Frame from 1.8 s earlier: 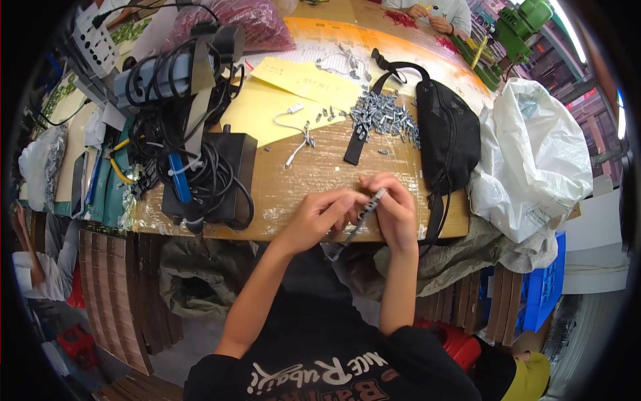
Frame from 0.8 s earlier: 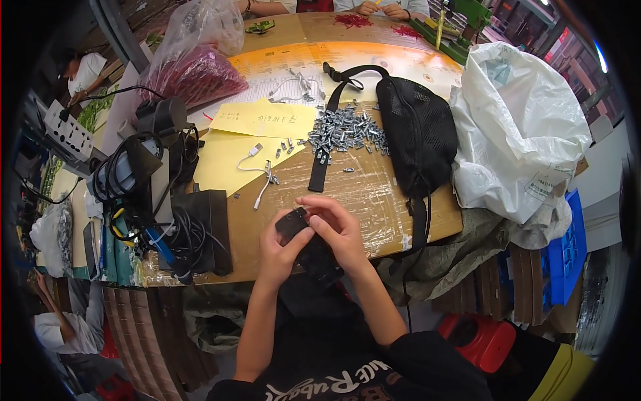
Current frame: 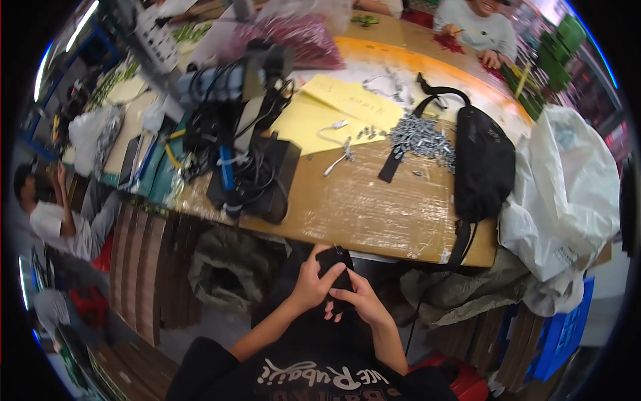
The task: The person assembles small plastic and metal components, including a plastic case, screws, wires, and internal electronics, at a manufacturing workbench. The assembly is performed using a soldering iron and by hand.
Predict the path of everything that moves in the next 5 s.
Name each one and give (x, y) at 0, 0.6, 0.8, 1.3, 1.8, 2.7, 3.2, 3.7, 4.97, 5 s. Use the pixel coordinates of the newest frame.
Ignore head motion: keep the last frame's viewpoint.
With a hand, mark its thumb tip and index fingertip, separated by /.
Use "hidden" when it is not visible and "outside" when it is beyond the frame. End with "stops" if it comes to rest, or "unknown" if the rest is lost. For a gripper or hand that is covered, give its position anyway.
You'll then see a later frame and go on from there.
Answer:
black plastic toy car chassis: (338, 278) (269, 282) (264, 278) (261, 273) (262, 272) (258, 268) (313, 264) (455, 311) hidden hidden
left hand: (342, 264)/(336, 254) (264, 263)/(261, 258) (259, 259)/(255, 253) (257, 252)/(252, 249) (257, 252)/(252, 249) (253, 248)/(248, 246) (311, 259)/(309, 252) (329, 276)/(332, 278) stops
right hand: (332, 289)/(327, 278) (267, 290)/(268, 287) (261, 287)/(263, 283) (259, 283)/(258, 276) (259, 281)/(259, 275) (255, 278)/(256, 272) (310, 275)/(315, 271) (446, 308)/(456, 308) (419, 180)/(426, 169) (424, 175)/(430, 167)

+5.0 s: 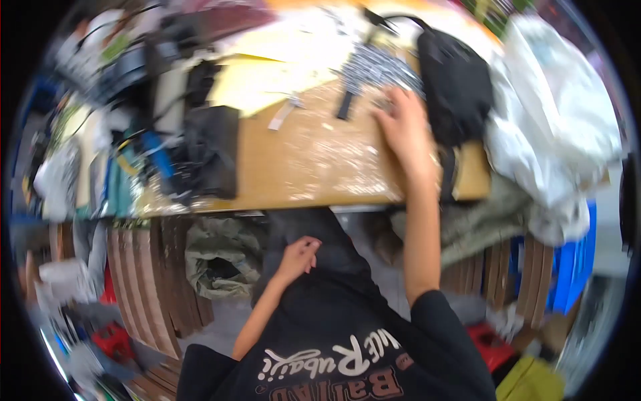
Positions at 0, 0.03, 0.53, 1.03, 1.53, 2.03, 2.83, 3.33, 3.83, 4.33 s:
black plastic toy car chassis: hidden hidden (144, 166) (132, 164) (279, 204) (342, 138) (343, 160) (354, 163) stops
left hand: (312, 244)/(315, 245) (316, 244)/(318, 245) (128, 195)/(118, 193) (131, 190)/(123, 178) (266, 247)/(255, 223) (336, 126)/(317, 109) (351, 140)/(347, 141) (366, 166)/(350, 152) (368, 170)/(354, 153) (365, 173)/(359, 144)
right hand: (380, 116)/(385, 103) (385, 109)/(390, 100) (382, 104)/(386, 104) (380, 109)/(382, 105) (380, 114)/(379, 110) (370, 127)/(371, 122) (372, 134)/(375, 124) (370, 136)/(368, 126) (375, 130)/(376, 119) (366, 141)/(364, 129)

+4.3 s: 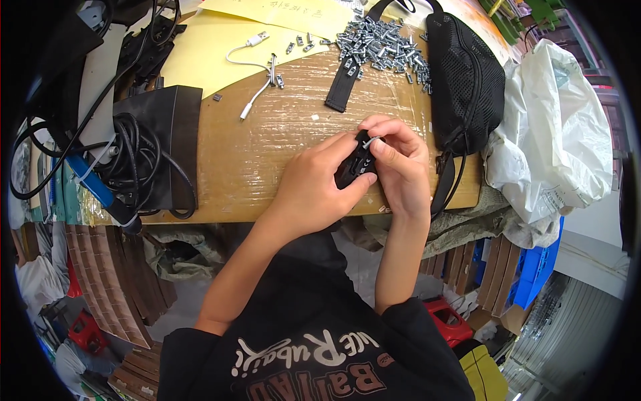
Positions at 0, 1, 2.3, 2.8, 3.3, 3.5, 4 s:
black plastic toy car chassis: (355, 165) (354, 159) (340, 218) (324, 263) (221, 273) (216, 274) (214, 273)
small silver metal piece: (371, 141) (366, 122) (335, 165) hidden hidden hidden hidden
left hand: (366, 181)/(361, 142) (371, 171)/(362, 141) (352, 194)/(340, 177) (335, 249)/(324, 233) (211, 257)/(194, 247) (198, 258)/(183, 248) (195, 259)/(181, 246)
right hand: (375, 145)/(375, 129) (365, 126)/(355, 115) (356, 169)/(345, 155) (328, 260)/(314, 225) (223, 280)/(212, 246) (214, 284)/(205, 244) (210, 283)/(204, 242)

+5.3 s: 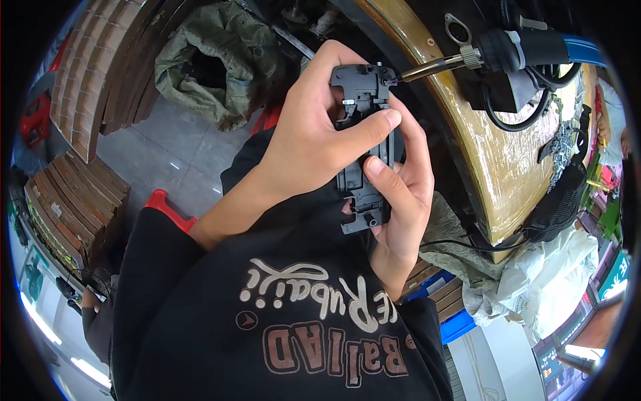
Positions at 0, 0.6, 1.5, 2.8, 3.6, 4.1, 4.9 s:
black plastic toy car chassis: (365, 148) (356, 150) (440, 260) hidden hidden hidden hidden
gray-green woven sack: (456, 246) (456, 246) (456, 246) (430, 245) (503, 268) stops
left hand: (391, 119)/(375, 82) (376, 124)/(359, 90) (382, 154)/(383, 152) (377, 139)/(377, 139) (357, 137)/(361, 130) unknown
right hand: (370, 159)/(390, 103) (357, 161)/(373, 111) (433, 257)/(441, 270) (403, 305)/(401, 312) (416, 201)/(418, 193) (539, 170)/(553, 167) (540, 164)/(549, 158)

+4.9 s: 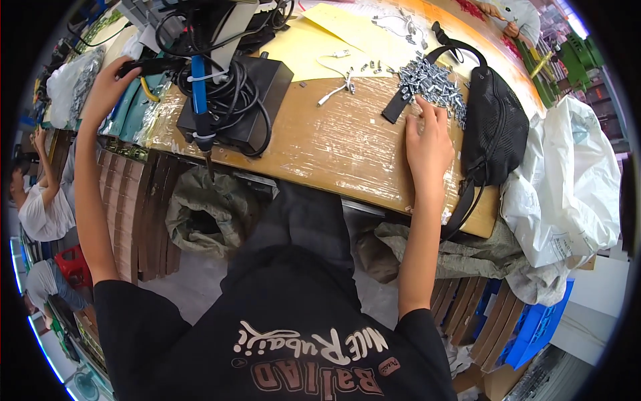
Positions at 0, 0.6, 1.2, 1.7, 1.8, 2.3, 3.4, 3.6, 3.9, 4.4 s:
black plastic toy car chassis: (152, 67) (206, 147) (381, 130) (372, 104) (372, 103) (375, 110) (371, 114) (372, 117) (370, 117) (386, 157)
small silver metal piece: hidden hidden (419, 107) (427, 92) (422, 91) (421, 91) (417, 95) (419, 95) (417, 93) (425, 114)
left hand: (137, 72)/(136, 64) (179, 152)/(167, 121) (382, 114)/(364, 97) (360, 106)/(344, 99) (361, 111)/(344, 103) (367, 124)/(345, 116) (363, 125)/(340, 118) (367, 132)/(345, 126) (366, 132)/(344, 123) (350, 112)/(386, 138)
right hand: (415, 118)/(420, 104) (410, 105)/(417, 104) (422, 111)/(423, 107) (437, 93)/(431, 87) (434, 92)/(429, 86) (432, 94)/(430, 87) (427, 98)/(426, 95) (427, 98)/(426, 91) (419, 102)/(416, 90) (427, 116)/(423, 107)

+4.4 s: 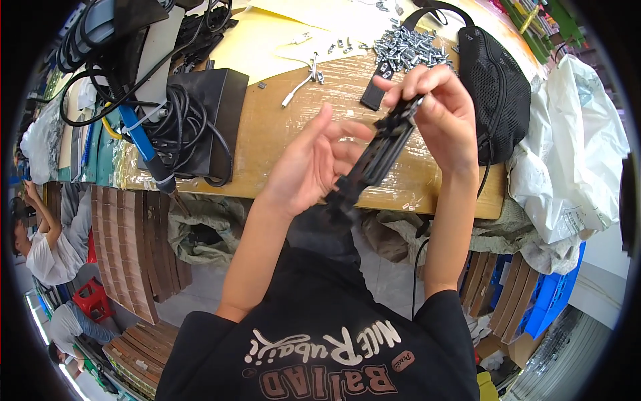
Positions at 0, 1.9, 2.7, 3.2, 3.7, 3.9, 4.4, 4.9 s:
black plastic toy car chassis: (376, 156) (226, 242) (227, 245) (226, 240) (221, 240) (222, 240) (223, 240) (253, 246)
left hand: (325, 108)/(373, 131) (220, 217)/(213, 216) (219, 218)/(213, 215) (218, 213)/(211, 213) (214, 212)/(207, 212) (214, 212)/(206, 212) (215, 212)/(208, 212) (251, 219)/(242, 219)
right hand: (420, 104)/(414, 92) (244, 270)/(238, 268) (245, 273)/(239, 270) (246, 272)/(241, 265) (241, 269)/(235, 267) (245, 271)/(236, 263) (245, 267)/(240, 266) (273, 271)/(266, 272)

